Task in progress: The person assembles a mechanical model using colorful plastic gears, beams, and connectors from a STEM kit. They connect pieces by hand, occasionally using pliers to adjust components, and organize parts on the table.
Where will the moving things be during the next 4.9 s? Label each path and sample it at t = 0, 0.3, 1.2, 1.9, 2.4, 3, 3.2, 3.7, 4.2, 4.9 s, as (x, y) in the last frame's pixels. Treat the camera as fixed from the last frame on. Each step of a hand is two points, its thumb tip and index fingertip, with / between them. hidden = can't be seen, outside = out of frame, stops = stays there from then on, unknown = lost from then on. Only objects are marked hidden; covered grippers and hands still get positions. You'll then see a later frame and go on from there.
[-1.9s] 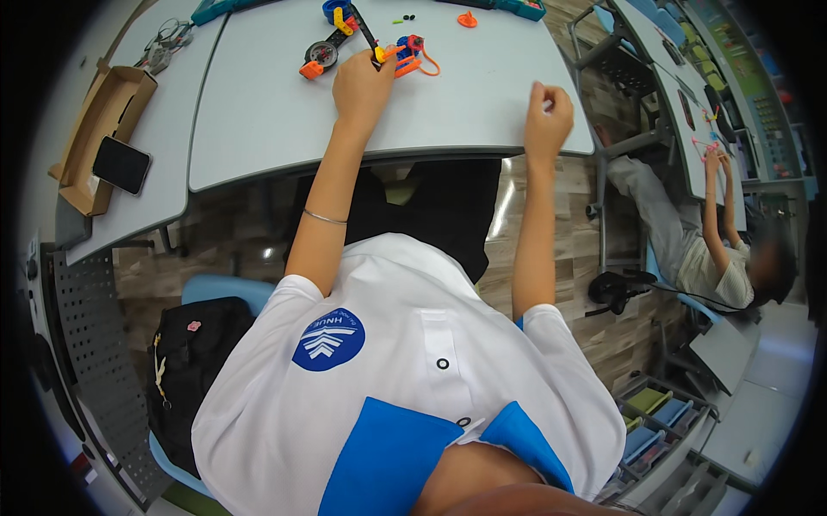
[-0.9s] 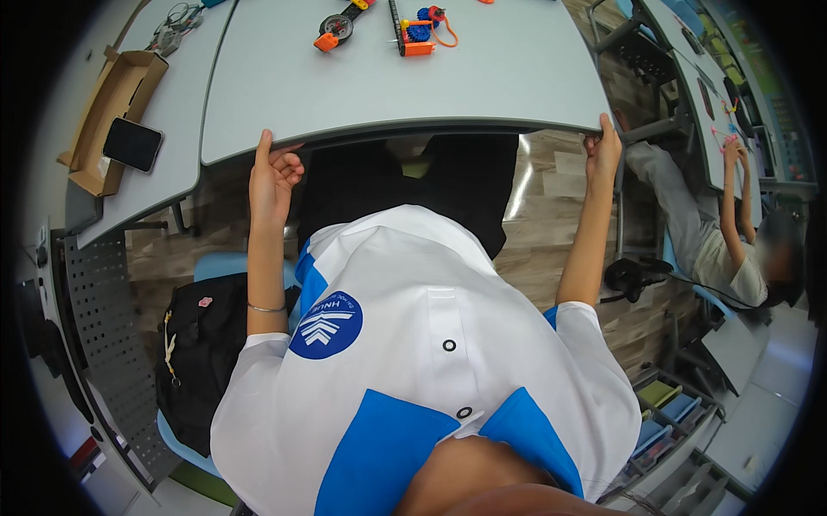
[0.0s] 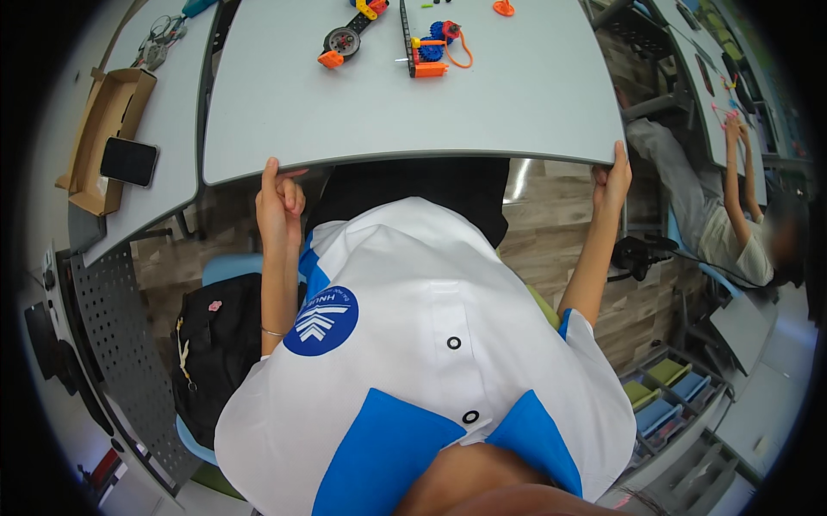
black perforated plate: (407, 36) (407, 36) (407, 36) (407, 36) (390, 33) (439, 26) (422, 53) (413, 59) (344, 36) (350, 31)
gray desk: (411, 67) (401, 82) (398, 57) stops
yellow angled beam: (416, 46) (416, 46) (416, 46) (416, 46) (428, 50) (443, 55) (422, 70) (390, 64) (358, 59) (369, 68)
orange perforated block: (430, 70) (430, 70) (430, 70) (430, 70) (411, 72) (443, 80) (432, 106) (424, 110) (373, 78) (395, 84)
orange peg: (432, 43) (432, 43) (432, 43) (432, 43) (413, 50) hidden hidden hidden (467, 42) (491, 35)
orange peg: hidden hidden hidden hidden hidden hidden hidden hidden (385, 84) (395, 70)
left hand: (269, 160)/(304, 169) (272, 194)/(309, 200) (417, 196)/(424, 202) (438, 152)/(444, 145) (413, 80)/(407, 48) (428, 82)/(429, 44) (416, 71)/(411, 48) (411, 63)/(390, 51) (359, 60)/(356, 30) (367, 66)/(371, 26)
right hand: (618, 143)/(609, 144) (613, 122)/(604, 123) (608, 116)/(598, 115) (609, 109)/(627, 110) (421, 72)/(419, 49) (435, 68)/(430, 61) (426, 81)/(424, 74) (423, 78)/(422, 72) (475, 47)/(474, 44) (478, 56)/(480, 54)

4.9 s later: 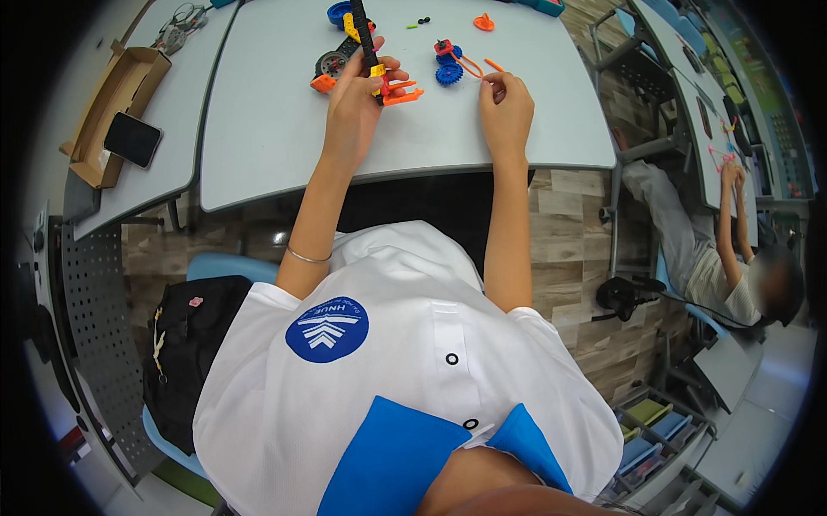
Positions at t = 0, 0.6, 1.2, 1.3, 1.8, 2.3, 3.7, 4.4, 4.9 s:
black perforated plate: (366, 39) (422, 49) (363, 35) (371, 36) (401, 42) (389, 48) (416, 51) (432, 60) (423, 61)
yellow angled beam: (379, 77) (420, 111) (391, 89) (398, 93) (416, 96) (409, 98) (437, 101) (456, 95) (453, 83)
orange perforated block: (402, 97) (425, 115) (414, 97) (420, 101) (438, 107) (436, 109) (449, 92) hidden hidden
orange peg: (403, 85) (459, 80) (503, 80) stops
left hand: (377, 79)/(386, 41) (420, 86)/(434, 69) (376, 62)/(395, 60) (381, 64)/(398, 63) (400, 73)/(428, 68) (419, 88)/(418, 79) (424, 89)/(432, 83) (427, 95)/(438, 78) (421, 91)/(431, 76)
right hand: (485, 83)/(487, 82) (430, 105)/(429, 103) (506, 84)/(507, 80) (504, 87)/(506, 81) (418, 116)/(425, 100) (419, 113)/(426, 98) (436, 100)/(438, 83) (446, 94)/(440, 91) (458, 86)/(450, 87)

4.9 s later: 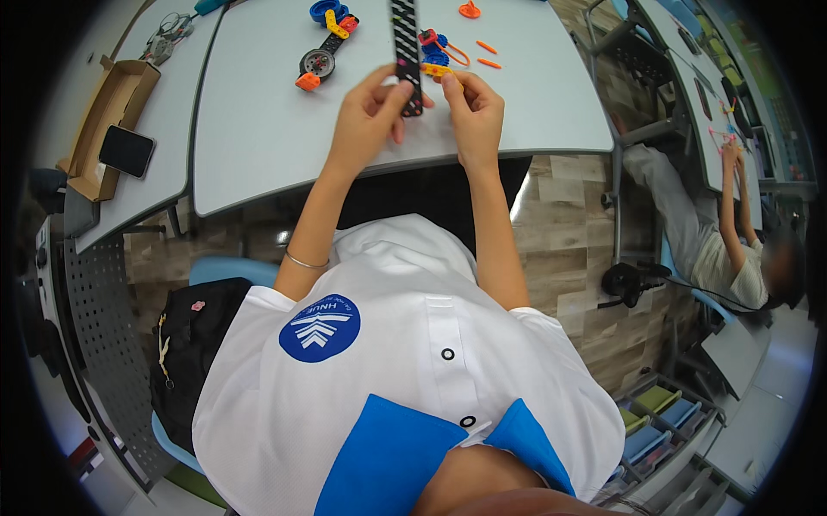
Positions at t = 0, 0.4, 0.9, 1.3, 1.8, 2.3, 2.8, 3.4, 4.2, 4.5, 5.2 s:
black perforated plate: (407, 52) (374, 46) (332, 54) (363, 51) (361, 46) (344, 50) (360, 54) (415, 59) (401, 51) (414, 57) (383, 49)
yellow angled beam: (435, 71) (426, 67) (419, 80) (401, 86) stops
orange perforated block: hidden hidden (384, 81) (403, 96) (406, 112) (457, 87) (449, 80) stops
red connector block: hidden hidden hidden hidden (390, 96) (374, 95) (391, 95) (419, 109) (413, 105) (417, 102) (434, 98)
left hand: (407, 82)/(417, 67) (395, 72)/(398, 73) (370, 71)/(371, 63) (389, 76)/(401, 64) (377, 69)/(393, 94) (356, 64)/(383, 98) (370, 69)/(401, 84) (413, 86)/(419, 98) (403, 79)/(416, 89) (412, 86)/(416, 92) (388, 71)/(395, 82)
right hand: (446, 75)/(438, 77) (441, 76)/(439, 69) (430, 91)/(431, 78) (416, 88)/(418, 72) (387, 112)/(403, 105) (436, 84)/(445, 78) (402, 107)/(409, 75) (409, 122)/(417, 101) (402, 117)/(413, 99) (407, 122)/(410, 104) (426, 110)/(428, 98)

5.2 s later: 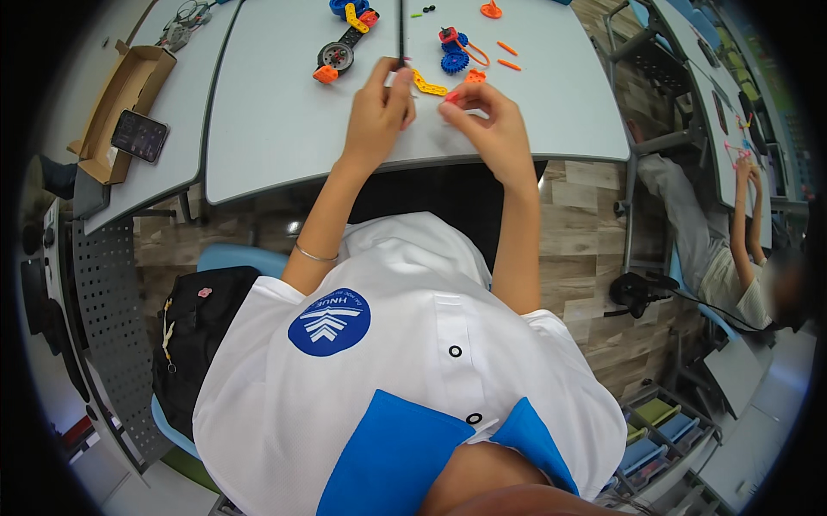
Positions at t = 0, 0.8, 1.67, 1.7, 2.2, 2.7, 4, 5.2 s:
black perforated plate: (402, 45) (407, 57) (364, 50) (364, 49) (372, 45) (388, 62) hidden (393, 43)
red connector block: (452, 97) (489, 75) stops
blue gear assembly: (455, 55) (455, 55) (455, 55) (455, 55) (455, 55) (452, 54) (399, 50) (375, 51)
orange rubber band: (477, 54) (477, 54) (477, 54) (477, 54) hidden hidden (417, 88) (404, 71)
red connector block: (448, 35) (448, 35) (448, 35) (448, 35) (448, 35) (450, 34) (419, 46) (396, 43)
left hand: (406, 68)/(414, 79) (401, 66)/(422, 81) (377, 68)/(399, 77) (377, 67)/(400, 75) (381, 66)/(392, 78) (395, 80)/(385, 78) (416, 43)/(414, 50) (389, 40)/(395, 46)
right hand: (443, 108)/(446, 97) (425, 100)/(429, 94) (478, 28)/(481, 25) (478, 30)/(481, 27) (451, 37)/(457, 31) (449, 46)/(455, 29) (422, 61)/(417, 37) (444, 15)/(444, 7)

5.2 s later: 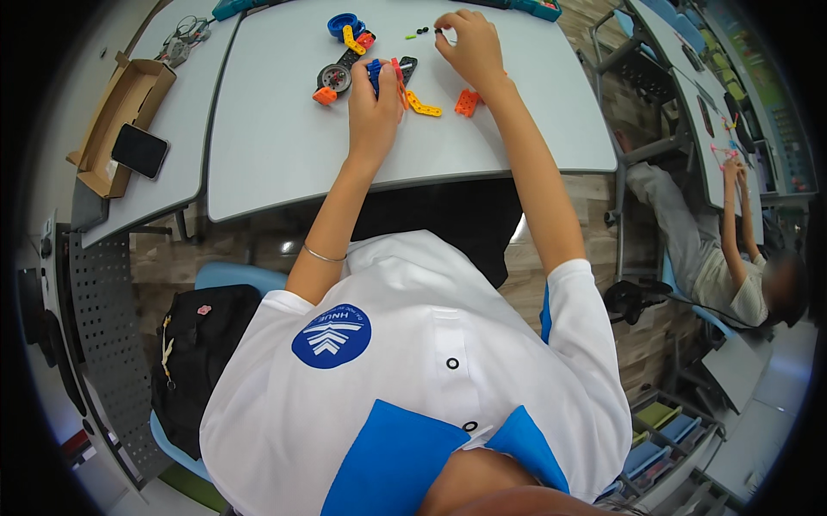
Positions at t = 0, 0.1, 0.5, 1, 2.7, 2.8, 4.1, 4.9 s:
blue gear assembly: (376, 75) (380, 77) (380, 78) (390, 72) (415, 80) (415, 81) (410, 83) (403, 96)
orange rubber band: (402, 93) (406, 97) (409, 98) hidden hidden hidden hidden (431, 131)
red connector block: (395, 67) (401, 69) (404, 68) (407, 70) (428, 78) (427, 77) (427, 71) (426, 96)
small black ring: (438, 31) (435, 29) (429, 34) (412, 39) stops
left hand: (388, 62)/(393, 68) (398, 65)/(395, 71) (401, 67)/(395, 70) (389, 63)/(400, 77) (296, 6)/outside (299, 6)/outside (428, 81)/(418, 80) (419, 80)/(417, 92)
right hand: (438, 37)/(438, 28) (436, 32)/(438, 23) (434, 36)/(434, 30) (408, 82)/(400, 60) (423, 89)/(428, 73) (421, 88)/(425, 72) (431, 85)/(419, 67) (420, 110)/(421, 94)

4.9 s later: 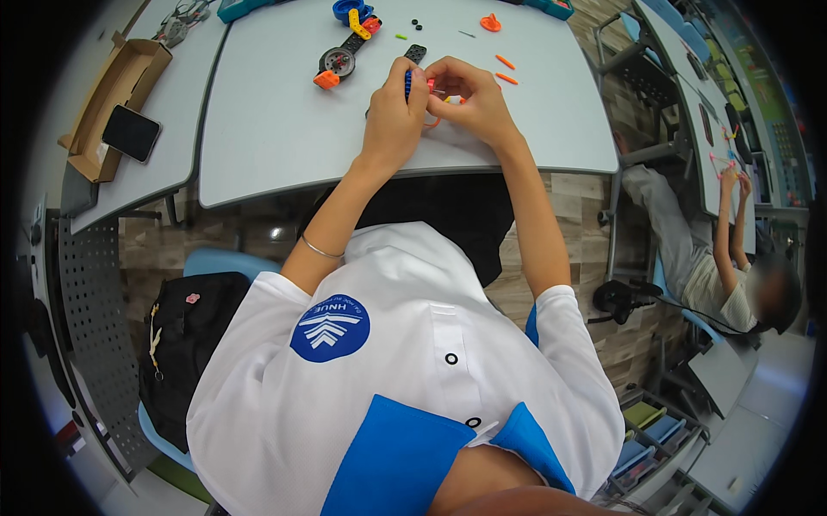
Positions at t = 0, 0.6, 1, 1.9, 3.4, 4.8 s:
blue gear assembly: (408, 84) (381, 72) (382, 74) (407, 81) (381, 81) (392, 78)
orange rubber band: (432, 121) (412, 98) (413, 99) (426, 112) (395, 109) hidden
red connector block: (430, 85) (470, 56) (457, 50) stops
left hand: (425, 69)/(421, 81) (393, 57)/(398, 78) (394, 57)/(405, 76) (426, 68)/(425, 81) (367, 57)/(400, 65) (414, 63)/(419, 68)
right hand: (423, 99)/(425, 83) (456, 66)/(457, 57) (450, 60)/(454, 40) (428, 86)/(426, 74) (405, 80)/(404, 73) (413, 88)/(421, 97)

